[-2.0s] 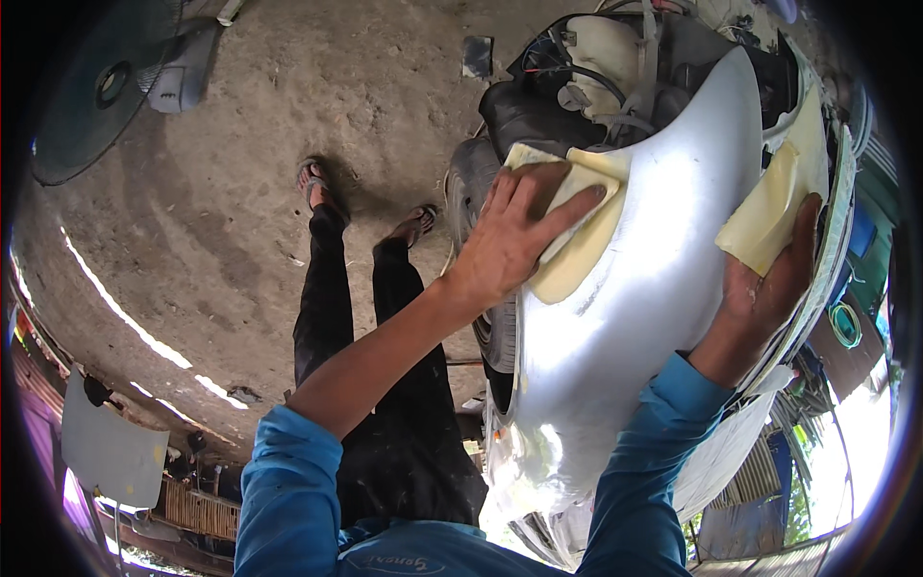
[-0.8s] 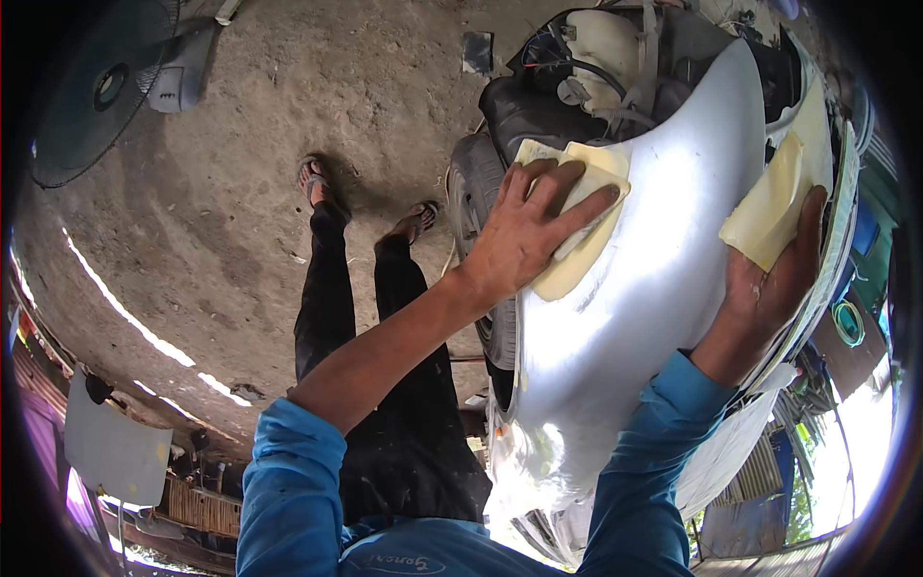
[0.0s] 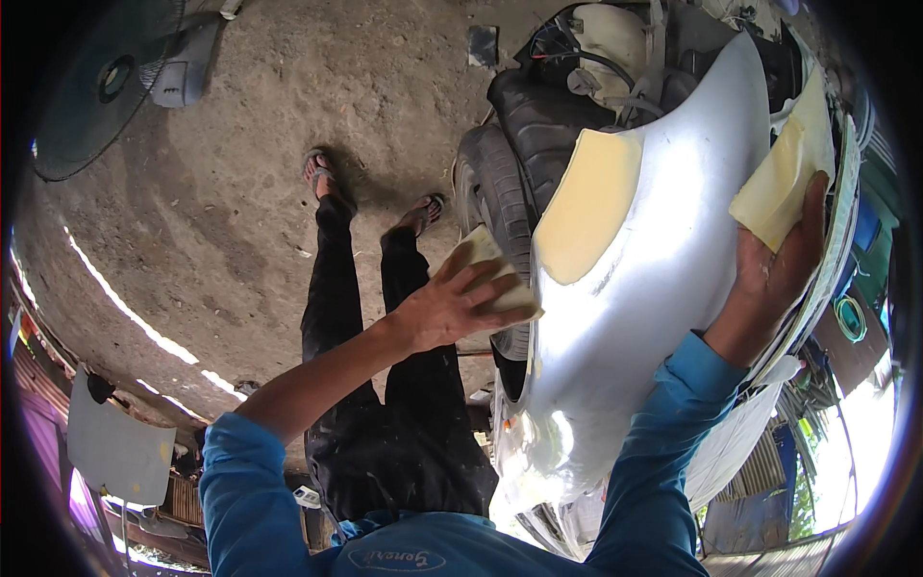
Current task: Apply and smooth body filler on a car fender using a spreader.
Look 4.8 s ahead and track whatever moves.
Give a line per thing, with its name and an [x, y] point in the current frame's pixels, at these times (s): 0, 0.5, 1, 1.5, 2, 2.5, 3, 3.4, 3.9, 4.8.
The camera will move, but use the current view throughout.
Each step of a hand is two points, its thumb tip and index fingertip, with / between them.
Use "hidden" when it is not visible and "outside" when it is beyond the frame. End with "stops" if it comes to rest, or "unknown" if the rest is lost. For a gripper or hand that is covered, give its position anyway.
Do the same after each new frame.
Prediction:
yellow plastic filler spreader: [490, 277] [640, 205] [465, 220] [500, 252] [508, 59] [78, 195] hidden hidden hidden hidden
yellow spreader with blob of filler: [787, 170] [680, 90] [761, 162] [742, 159] [738, 154] [527, 403] hidden hidden hidden hidden
left hand: [484, 314]/[530, 309] [640, 310]/[672, 213] [465, 246]/[481, 203] [491, 268]/[503, 241] [492, 125]/[510, 86] [102, 353]/[59, 281] unknown
right hand: [752, 189]/[816, 166] [721, 155]/[691, 117] [787, 164]/[750, 125] [784, 156]/[741, 121] [780, 156]/[740, 117] [617, 338]/[548, 297] unknown

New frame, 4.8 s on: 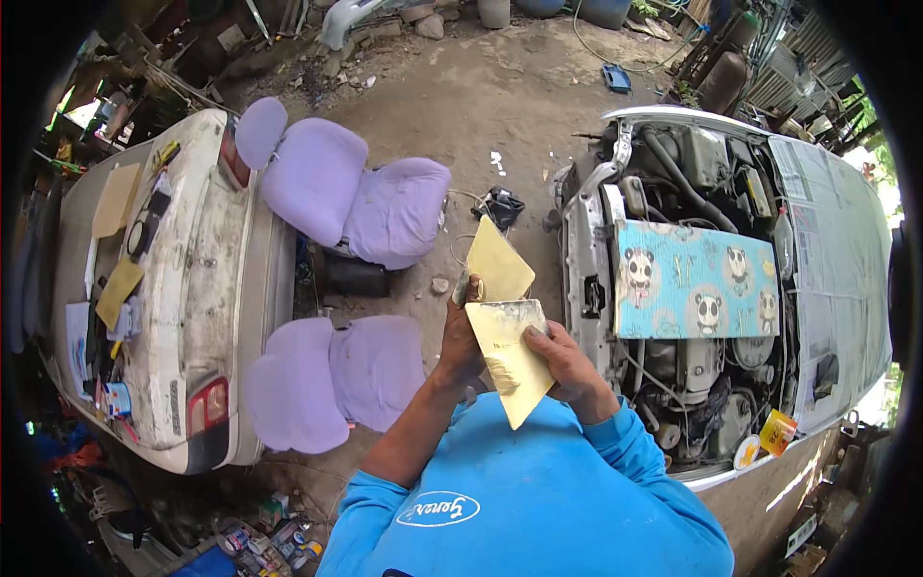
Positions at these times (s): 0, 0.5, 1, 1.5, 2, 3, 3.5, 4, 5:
yellow plastic filler spreader: [496, 265] [476, 130] [478, 42] [506, 28] [547, 5] [608, 21] [613, 54] [594, 93] [605, 118]
yellow spreader with blob of filler: [513, 355] [503, 183] [527, 71] [562, 25] [571, 23] [612, 74] [614, 89] [623, 121] [637, 125]
left hand: [476, 286]/[501, 275] [459, 138]/[476, 138] [467, 52]/[490, 33] [498, 33]/[518, 28] [542, 11]/[558, 6] [607, 3]/[613, 28] [601, 46]/[615, 57] [583, 85]/[595, 97] [597, 123]/[610, 119]
right hand: [526, 332]/[507, 331] [513, 155]/[500, 164] [545, 59]/[534, 67] [568, 21]/[559, 28] [585, 24]/[577, 26] [620, 72]/[619, 83] [619, 89]/[620, 97] [612, 119]/[625, 119] [634, 118]/[643, 130]

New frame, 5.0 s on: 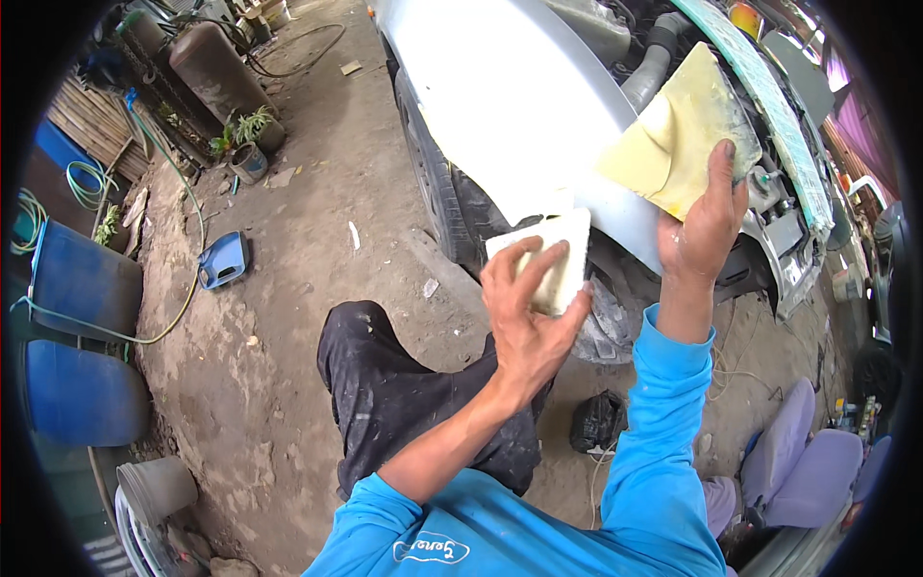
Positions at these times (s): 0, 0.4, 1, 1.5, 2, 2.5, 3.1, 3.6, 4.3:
yellow plastic filler spreader: [545, 260] [519, 246] [399, 254] [389, 187] [351, 161] [351, 177] [421, 266] [433, 277] [485, 206]
yellow spreader with blob of filler: [684, 137] [679, 135] [670, 135] [686, 141] [708, 153] [718, 167] [499, 255] [531, 287] [625, 362]
left hand: [579, 287]/[558, 241] [565, 274]/[538, 231] [390, 319]/[400, 235] [301, 209]/[392, 149] [257, 163]/[357, 116] [288, 195]/[362, 145] [395, 341]/[426, 285] [420, 342]/[460, 306] [481, 270]/[513, 242]
right hand: [729, 140]/[708, 123] [727, 139]/[706, 119] [717, 138]/[695, 109] [727, 150]/[709, 120] [740, 162]/[728, 134] [756, 172]/[741, 143] [520, 264]/[513, 241] [551, 296]/[541, 280] [647, 391]/[655, 368]

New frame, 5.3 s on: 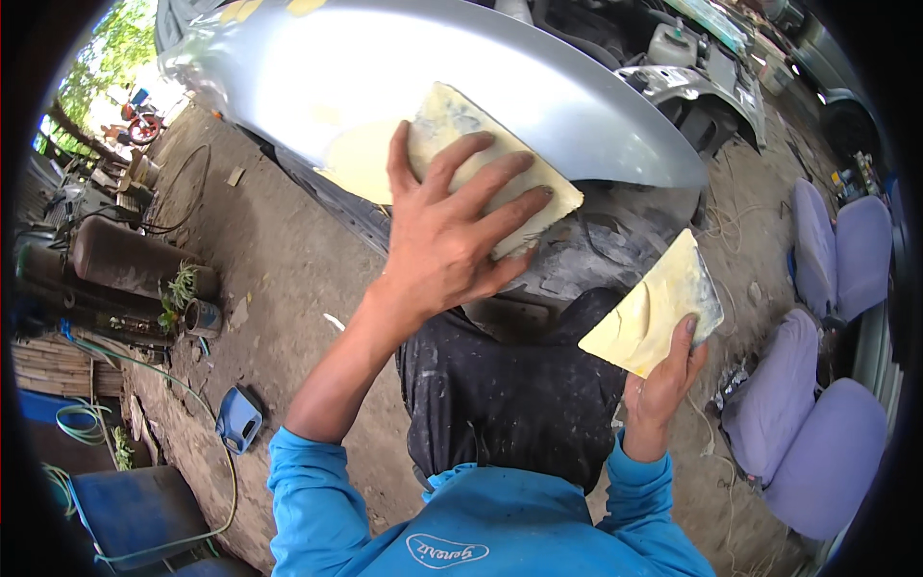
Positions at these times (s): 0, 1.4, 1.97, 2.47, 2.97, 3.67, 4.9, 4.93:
yellow plastic filler spreader: [487, 167] [472, 183] [445, 226] [493, 346] [473, 265] [503, 172] [449, 226] [448, 232]
yellow spreader with blob of filler: [658, 310] [656, 314] [638, 317] [575, 327] [717, 298] [681, 316] [653, 311] [650, 312]
left hand: [520, 248]/[544, 202] [501, 251]/[523, 209] [475, 276]/[485, 245] [502, 414]/[518, 366] [510, 337]/[523, 279] [529, 243]/[552, 193] [482, 281]/[490, 243] [482, 286]/[490, 247]
right hand: [679, 332]/[686, 300] [694, 318]/[681, 292] [672, 318]/[659, 295] [604, 313]/[584, 294] [744, 321]/[734, 294] [717, 327]/[710, 301] [690, 318]/[682, 292] [687, 319]/[678, 293]

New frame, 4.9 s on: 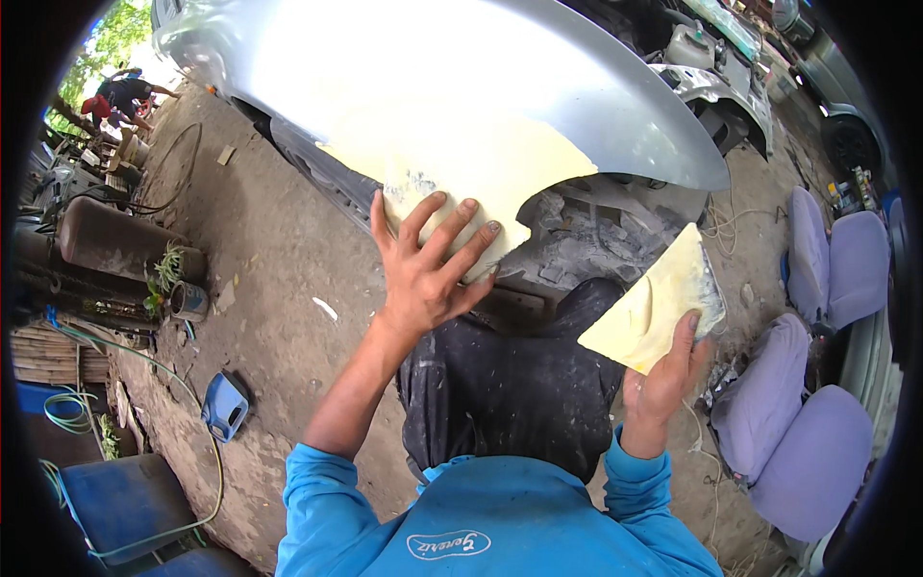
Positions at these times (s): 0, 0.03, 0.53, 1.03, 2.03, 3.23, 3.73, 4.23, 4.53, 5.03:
yellow plastic filler spreader: [451, 211] [450, 217] [499, 318] [518, 160] [540, 379] [558, 214] [639, 209] [580, 200] [518, 203] [454, 330]
yellow spreader with blob of filler: [658, 306] [655, 306] [637, 333] [634, 326] [585, 318] [608, 346] [608, 350] [604, 349] [602, 350] [589, 349]
left hand: [484, 270]/[496, 230] [484, 275]/[495, 235] [523, 386]/[543, 338] [548, 233]/[575, 184] [543, 438]/[561, 383] [542, 234]/[565, 192] [581, 207]/[651, 179] [530, 208]/[595, 175] [496, 217]/[542, 180] [455, 334]/[457, 316]
right hand: [696, 314]/[687, 288] [692, 315]/[683, 289] [665, 316]/[635, 295] [669, 319]/[645, 293] [612, 325]/[587, 313] [641, 340]/[622, 317] [641, 340]/[618, 322] [638, 338]/[615, 320] [635, 340]/[614, 321] [620, 339]/[599, 323]

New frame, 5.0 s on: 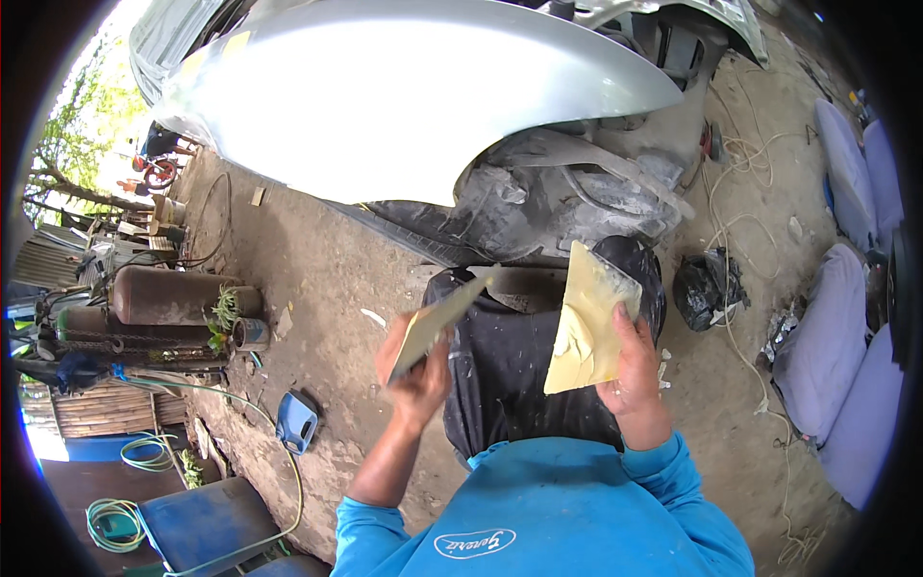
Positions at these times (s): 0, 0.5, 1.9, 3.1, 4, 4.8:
yellow plastic filler spreader: [436, 323] [466, 350] [416, 329] [422, 373] [318, 177] [310, 173]
yellow spreader with blob of filler: [591, 320] [565, 301] [604, 261] [546, 321] [578, 303] [586, 306]
left hand: [440, 327]/[434, 310] [467, 375]/[474, 336] [426, 351]/[449, 332] [440, 396]/[428, 358] [324, 205]/[364, 183] [317, 199]/[350, 181]
right hand: [622, 304]/[600, 290] [587, 284]/[564, 271] [629, 267]/[626, 234] [563, 304]/[550, 292] [602, 298]/[602, 272] [610, 303]/[608, 280]

